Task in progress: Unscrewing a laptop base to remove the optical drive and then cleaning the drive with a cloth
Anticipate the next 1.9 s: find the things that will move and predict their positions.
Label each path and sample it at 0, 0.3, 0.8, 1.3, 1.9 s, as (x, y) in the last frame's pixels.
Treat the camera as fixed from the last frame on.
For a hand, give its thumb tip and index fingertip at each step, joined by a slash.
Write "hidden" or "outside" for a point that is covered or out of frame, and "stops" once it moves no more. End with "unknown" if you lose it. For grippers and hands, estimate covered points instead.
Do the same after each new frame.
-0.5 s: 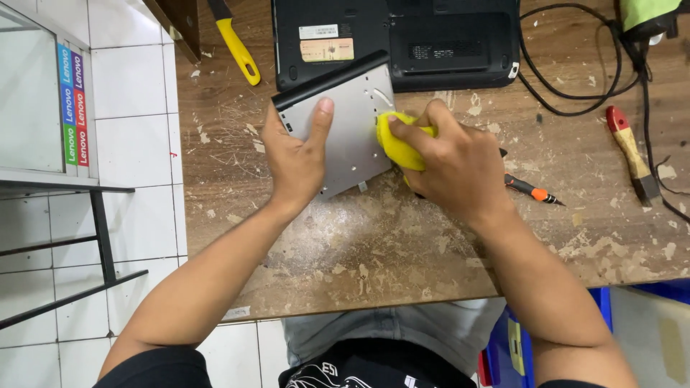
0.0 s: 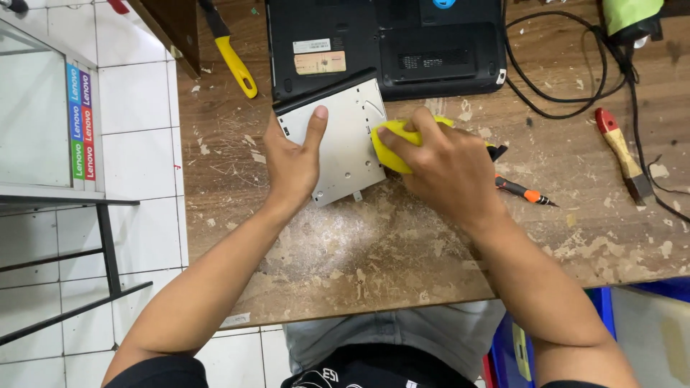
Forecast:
silver optical drive: (337, 138) (349, 161) (330, 122) (338, 135) (342, 156)
yellow cleaning cloth: (397, 147) (403, 131) (408, 159) (397, 162) (386, 147)
left hand: (325, 103)/(309, 106) (349, 121)/(330, 117) (300, 95)/(287, 101) (325, 119)/(319, 109) (321, 131)/(379, 161)
right hand: (408, 142)/(389, 144) (413, 132)/(394, 123) (422, 161)/(399, 155) (379, 166)/(374, 138) (382, 147)/(373, 118)

